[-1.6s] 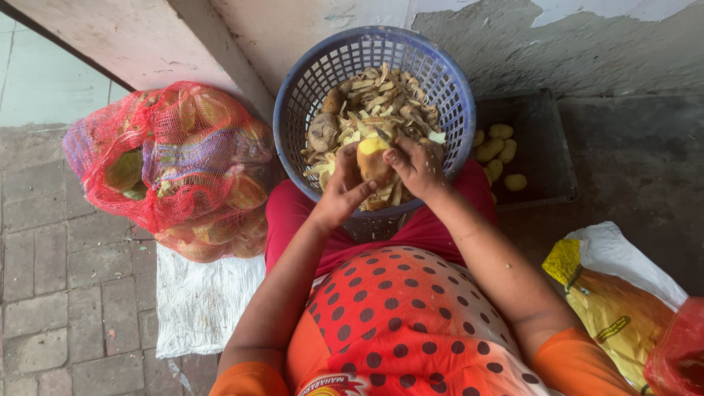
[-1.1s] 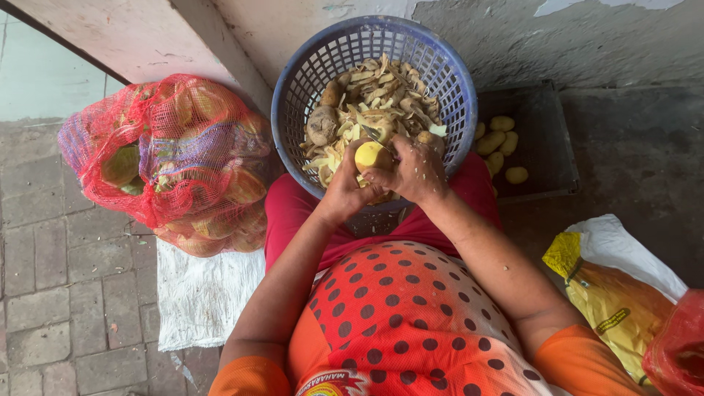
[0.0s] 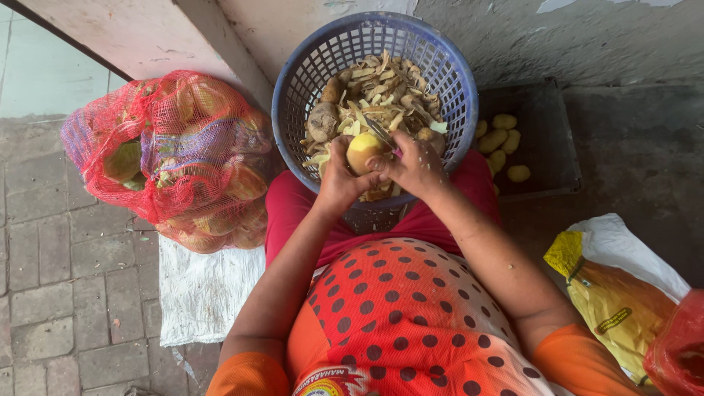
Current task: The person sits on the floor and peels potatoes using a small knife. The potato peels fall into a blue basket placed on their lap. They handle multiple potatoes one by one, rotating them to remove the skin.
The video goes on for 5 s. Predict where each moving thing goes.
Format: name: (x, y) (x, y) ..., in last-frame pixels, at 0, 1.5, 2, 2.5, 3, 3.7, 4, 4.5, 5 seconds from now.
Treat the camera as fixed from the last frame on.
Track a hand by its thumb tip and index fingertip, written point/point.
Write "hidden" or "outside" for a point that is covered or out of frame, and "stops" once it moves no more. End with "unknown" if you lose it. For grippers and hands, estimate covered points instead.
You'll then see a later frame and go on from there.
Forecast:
partly peeled potato: (368, 155) (341, 159) (356, 167) (361, 171) (351, 151) (357, 173) (360, 170) (345, 156) (355, 171)
small knife with pink handle: (385, 137) (369, 141) (363, 139) (371, 167) (370, 142) (362, 151) (362, 154) (373, 159) (363, 145)
left hand: (384, 175)/(353, 139) (319, 137)/(351, 139) (338, 143)/(363, 142) (334, 145)/(357, 143) (329, 135)/(355, 136) (340, 148)/(359, 147) (339, 145)/(358, 141) (325, 141)/(354, 137) (341, 147)/(360, 149)
right hand: (372, 166)/(384, 144) (367, 159)/(370, 134) (356, 185)/(379, 144) (351, 194)/(380, 163) (363, 169)/(372, 146) (361, 184)/(378, 157) (356, 198)/(376, 156) (358, 173)/(367, 157) (362, 199)/(379, 147)

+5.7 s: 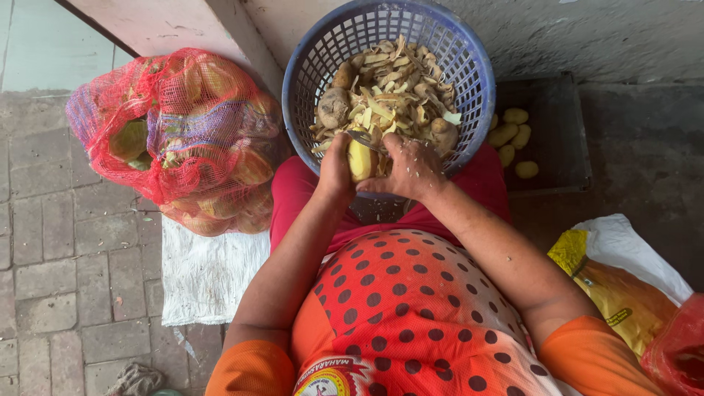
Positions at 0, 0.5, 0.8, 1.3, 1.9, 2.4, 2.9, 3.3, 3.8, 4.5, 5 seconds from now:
partly peeled potato: (362, 158) (357, 151) (360, 147) (355, 155) (360, 161) (358, 153) (359, 153) (350, 143) (363, 157) (351, 153) (356, 146)
small knife with pink handle: (371, 143) (369, 163) (368, 162) (378, 134) (371, 144) (375, 135) (371, 153) (385, 138) (377, 135) (375, 134) (366, 164)
left hand: (346, 134)/(365, 135) (336, 134)/(367, 134) (340, 126)/(368, 131) (338, 136)/(355, 130) (338, 136)/(357, 136) (343, 132)/(360, 131) (341, 132)/(357, 129) (331, 129)/(355, 123) (349, 133)/(364, 134) (334, 132)/(356, 130) (341, 133)/(350, 124)
right hand: (363, 190)/(389, 153) (358, 173)/(384, 156) (361, 167)/(385, 154) (370, 168)/(378, 126) (364, 189)/(387, 148) (366, 188)/(388, 144) (361, 183)/(379, 147) (368, 158)/(367, 142) (363, 185)/(387, 139) (364, 176)/(377, 137) (355, 180)/(383, 162)

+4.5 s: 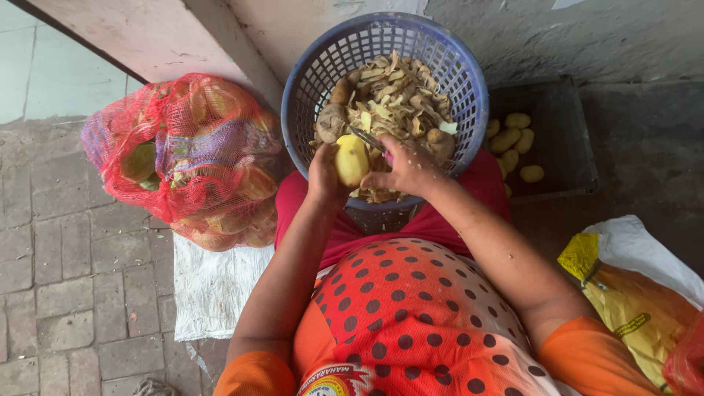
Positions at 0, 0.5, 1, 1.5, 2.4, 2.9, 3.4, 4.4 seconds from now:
partly peeled potato: (352, 161) (357, 155) (354, 161) (357, 161) (349, 151) (363, 166) (358, 167) (363, 170)
small knife with pink handle: (374, 142) (366, 171) (377, 148) (368, 157) (380, 143) (372, 140) (369, 155) (374, 146)
left hand: (335, 142)/(356, 139) (341, 142)/(351, 133) (341, 142)/(363, 142) (344, 142)/(358, 137) (332, 142)/(354, 134) (351, 148)/(360, 137) (344, 148)/(358, 143) (352, 151)/(360, 149)
right hand: (364, 183)/(377, 145) (356, 187)/(383, 169) (368, 184)/(378, 139) (357, 185)/(376, 150) (363, 164)/(368, 144) (368, 198)/(381, 140) (364, 193)/(386, 160) (368, 202)/(381, 143)

